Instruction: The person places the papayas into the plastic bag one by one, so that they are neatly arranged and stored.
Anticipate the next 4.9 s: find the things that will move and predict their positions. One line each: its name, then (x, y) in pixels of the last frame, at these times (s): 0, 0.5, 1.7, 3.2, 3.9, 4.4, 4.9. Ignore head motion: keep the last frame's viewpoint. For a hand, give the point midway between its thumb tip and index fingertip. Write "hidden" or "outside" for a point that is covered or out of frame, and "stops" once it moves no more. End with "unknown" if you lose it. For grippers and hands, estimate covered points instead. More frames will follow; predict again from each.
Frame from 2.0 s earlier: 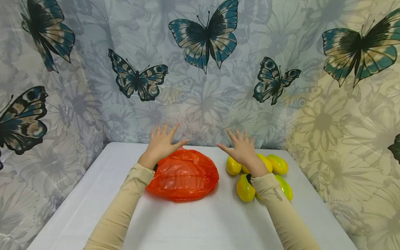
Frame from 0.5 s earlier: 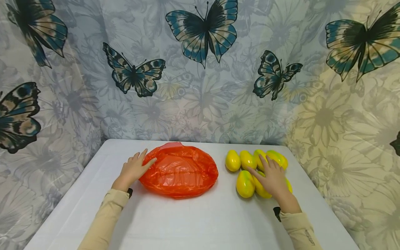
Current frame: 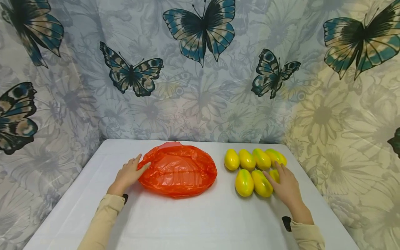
yellow-green papaya: (277, 181) (277, 181) (279, 182) (265, 165) (246, 161) (226, 157) (212, 156)
right hand: (276, 168) (286, 173) (290, 179) (277, 163) (259, 158) (238, 155) (223, 154)

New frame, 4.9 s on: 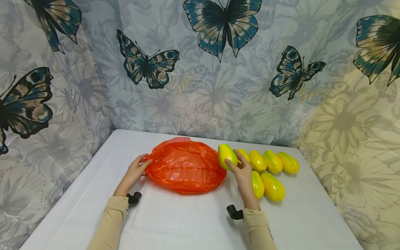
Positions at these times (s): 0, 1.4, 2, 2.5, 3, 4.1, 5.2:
yellow-green papaya: (227, 157) (200, 158) (191, 157) (184, 157) (177, 158) (167, 160) (163, 164)
right hand: (236, 155) (206, 155) (198, 154) (191, 153) (184, 154) (173, 156) (168, 161)

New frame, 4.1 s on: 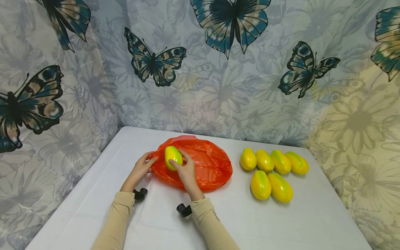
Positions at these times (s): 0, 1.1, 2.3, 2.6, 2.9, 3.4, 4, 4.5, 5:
yellow-green papaya: (173, 158) (169, 162) (166, 164) stops
right hand: (179, 154) (174, 158) (173, 160) (172, 161) (172, 162) (173, 162) (175, 161) (179, 158) (187, 155)

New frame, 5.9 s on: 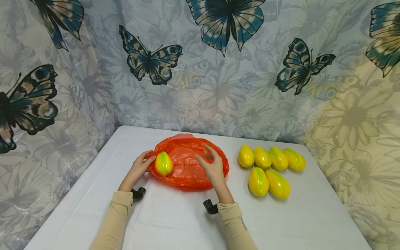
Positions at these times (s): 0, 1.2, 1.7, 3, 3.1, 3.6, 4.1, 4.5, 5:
yellow-green papaya: (277, 184) (277, 184) (277, 184) (277, 184) (278, 183) (282, 182) (290, 183) (295, 183) (299, 184)
right hand: (205, 150) (237, 150) (250, 153) (288, 164) (290, 165) (296, 169) (303, 175) (306, 178) (310, 181)

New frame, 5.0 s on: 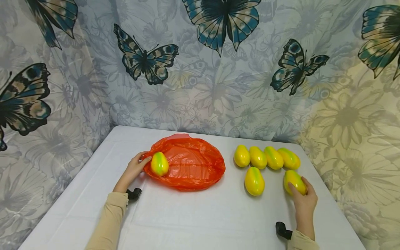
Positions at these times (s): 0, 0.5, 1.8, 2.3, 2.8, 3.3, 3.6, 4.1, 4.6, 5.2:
yellow-green papaya: (294, 183) (292, 183) (287, 173) (279, 164) (258, 158) (237, 155) (228, 155) (213, 156) (198, 156) (184, 159)
right hand: (305, 180) (305, 180) (298, 171) (290, 164) (268, 158) (245, 154) (236, 154) (221, 154) (205, 154) (191, 157)

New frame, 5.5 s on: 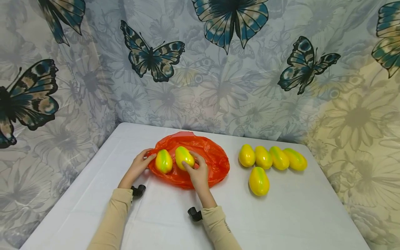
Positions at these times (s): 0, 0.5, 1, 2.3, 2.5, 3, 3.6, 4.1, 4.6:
right hand: (191, 157) (188, 160) (187, 161) (191, 162) (193, 161) (205, 158) (222, 157) (234, 158) (252, 158)

